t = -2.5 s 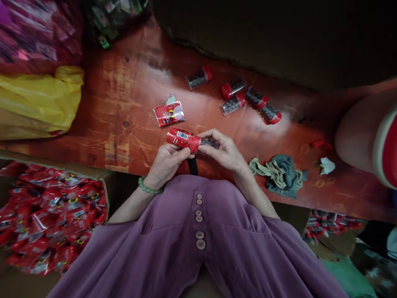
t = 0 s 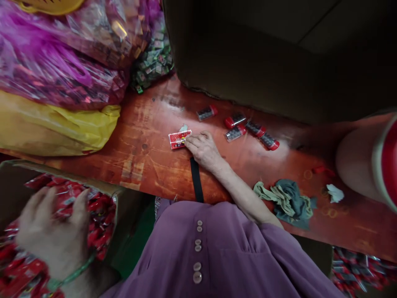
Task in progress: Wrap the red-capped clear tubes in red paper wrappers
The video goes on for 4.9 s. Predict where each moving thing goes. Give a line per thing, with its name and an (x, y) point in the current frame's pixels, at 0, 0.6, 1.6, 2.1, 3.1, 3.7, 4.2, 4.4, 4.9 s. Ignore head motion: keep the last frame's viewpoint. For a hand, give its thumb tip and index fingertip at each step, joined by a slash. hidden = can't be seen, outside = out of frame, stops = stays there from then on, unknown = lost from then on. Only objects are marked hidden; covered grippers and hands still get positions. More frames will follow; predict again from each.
red-capped clear tube: (207, 113) (207, 113) (217, 137) (220, 141) (193, 143) (210, 155) (207, 170) stops
red printed wrapper: hidden hidden hidden hidden (178, 138) (193, 156) (194, 171) stops
stack of red wrappers: (180, 139) (185, 134) (184, 134) (185, 132) (180, 137) stops
left hand: (96, 196)/(66, 176) (180, 145)/(187, 141) (182, 140)/(184, 143) (184, 138)/(184, 141) (175, 136)/(175, 142) (192, 156)/(192, 158) (200, 174)/(201, 174) (202, 173)/(203, 172) (205, 170)/(204, 169)
right hand: (190, 145)/(182, 143) (199, 132)/(192, 127) (218, 139)/(213, 128) (222, 146)/(221, 131) (197, 145)/(189, 137) (215, 160)/(205, 149) (208, 172)/(199, 167) (208, 172)/(199, 168) (206, 175)/(195, 167)

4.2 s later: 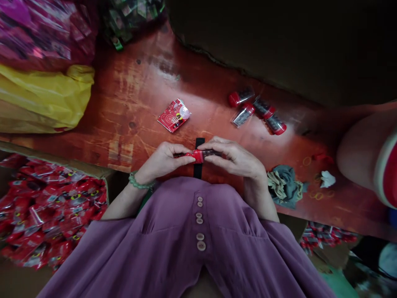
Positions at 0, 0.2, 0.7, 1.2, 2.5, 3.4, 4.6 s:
red-capped clear tube: (204, 155) (205, 155) (203, 155) (197, 144) (227, 147) (221, 160) (206, 139)
red printed wrapper: (189, 156) (192, 157) (190, 156) (177, 136) (209, 136) (205, 150) (191, 129)
left hand: (196, 159)/(197, 159) (198, 159)/(199, 157) (202, 155)/(201, 154) (191, 142)/(190, 146) (226, 147)/(216, 144) (225, 162)/(220, 149) (207, 133)/(206, 127)
right hand: (205, 158)/(196, 151) (206, 158)/(195, 152) (203, 161)/(191, 151) (194, 146)/(189, 137) (226, 152)/(224, 143) (217, 169)/(218, 158) (204, 146)/(205, 134)

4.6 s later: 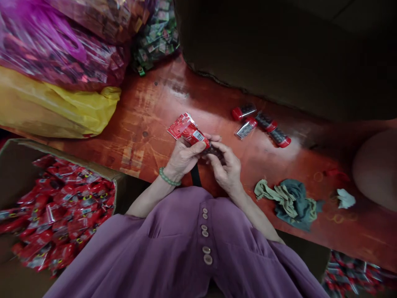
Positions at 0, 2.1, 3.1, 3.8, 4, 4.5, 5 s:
red-capped clear tube: (246, 128) (246, 128) (246, 128) (239, 142) (238, 147) (229, 158) (218, 169)
red printed wrapper: hidden hidden hidden (200, 137) (210, 145) (209, 156) (208, 168)
stack of red wrappers: (181, 126) (181, 128) (186, 119) (183, 123) stops
left hand: (210, 140)/(210, 137) (109, 170)/(82, 152) (189, 129)/(189, 129) (201, 139)/(200, 140) (210, 150)/(207, 150) (210, 156)/(209, 157) (211, 172)/(211, 171)
right hand: (208, 154)/(209, 143) (198, 133)/(188, 125) (237, 128)/(249, 119) (239, 147)/(237, 131) (236, 153)/(236, 134) (229, 163)/(220, 151) (219, 171)/(209, 164)

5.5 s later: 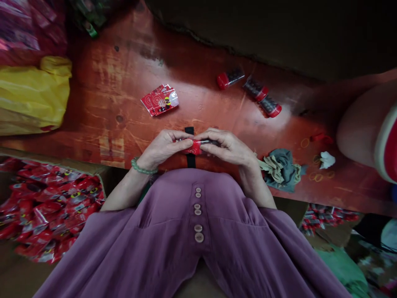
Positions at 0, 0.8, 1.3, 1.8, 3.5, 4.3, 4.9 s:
red-capped clear tube: (203, 145) (199, 131) (192, 129) (195, 129) hidden hidden hidden
red printed wrapper: (191, 147) (182, 126) (174, 123) (178, 123) hidden hidden hidden
red-capped clear tube: (230, 78) (230, 78) (230, 78) (230, 78) (230, 78) (226, 78) (212, 106)
stack of red wrappers: (159, 100) (159, 100) (159, 100) (159, 100) (155, 97) (167, 90) (165, 94)
left hand: (195, 142)/(196, 141) (195, 131)/(195, 137) (183, 122)/(183, 124) (193, 126)/(194, 130) (180, 161)/(181, 164) (169, 100)/(169, 97) (166, 95)/(166, 100)
right hand: (200, 148)/(192, 145) (198, 133)/(193, 126) (192, 131)/(190, 119) (188, 136)/(194, 128) (172, 104)/(169, 105) (231, 84)/(219, 73) (211, 98)/(207, 88)

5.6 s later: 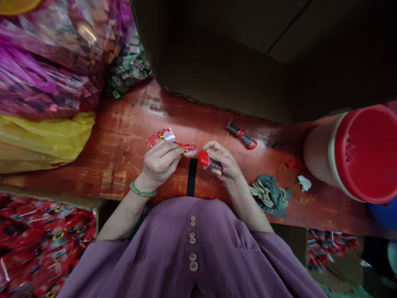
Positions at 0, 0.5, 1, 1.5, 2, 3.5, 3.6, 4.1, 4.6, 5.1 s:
red-capped clear tube: (210, 161) (208, 168) (205, 167) (203, 166) (191, 159) (184, 154) (183, 155) (154, 177) hidden hidden
red printed wrapper: (186, 149) (187, 157) (192, 164) (193, 164) (179, 152) (175, 146) (176, 148) (149, 172) hidden hidden
stack of red wrappers: (161, 137) (161, 137) (161, 137) (161, 137) (161, 137) (161, 137) (161, 137) (161, 137) (159, 139) (169, 137)
left hand: (181, 150)/(186, 152) (180, 160)/(187, 161) (185, 164)/(190, 163) (190, 167)/(197, 164) (183, 162)/(180, 150) (180, 150)/(183, 153) (182, 152)/(184, 155) (166, 175)/(169, 170) unknown
right hand: (207, 150)/(206, 149) (203, 159)/(197, 152) (199, 158)/(196, 159) (196, 156)/(193, 158) (194, 154)/(190, 151) (182, 160)/(185, 151) (182, 160)/(187, 150) (163, 186)/(166, 172) (170, 143)/(162, 143) (186, 142)/(181, 141)

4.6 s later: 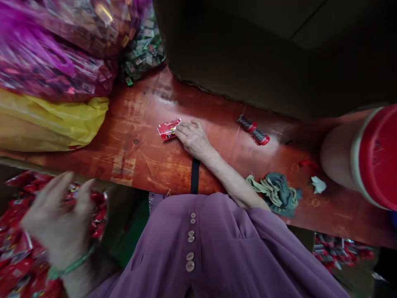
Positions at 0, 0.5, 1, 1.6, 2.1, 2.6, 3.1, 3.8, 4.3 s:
red-capped clear tube: (247, 123) (247, 123) (240, 130) (232, 138) (224, 142) (217, 144) (208, 156) (208, 160) (206, 161)
red printed wrapper: hidden hidden hidden hidden hidden (196, 149) (193, 157) (196, 162) (195, 162)
stack of red wrappers: (169, 129) (179, 127) (179, 125) (178, 124) (180, 123) (174, 127) stops
right hand: (179, 134)/(172, 134) (195, 134)/(190, 132) (239, 124)/(235, 115) (230, 142)/(233, 141) (224, 147)/(221, 134) (217, 151)/(213, 136) (210, 161)/(199, 152) (205, 165)/(197, 161) (203, 165)/(198, 162)

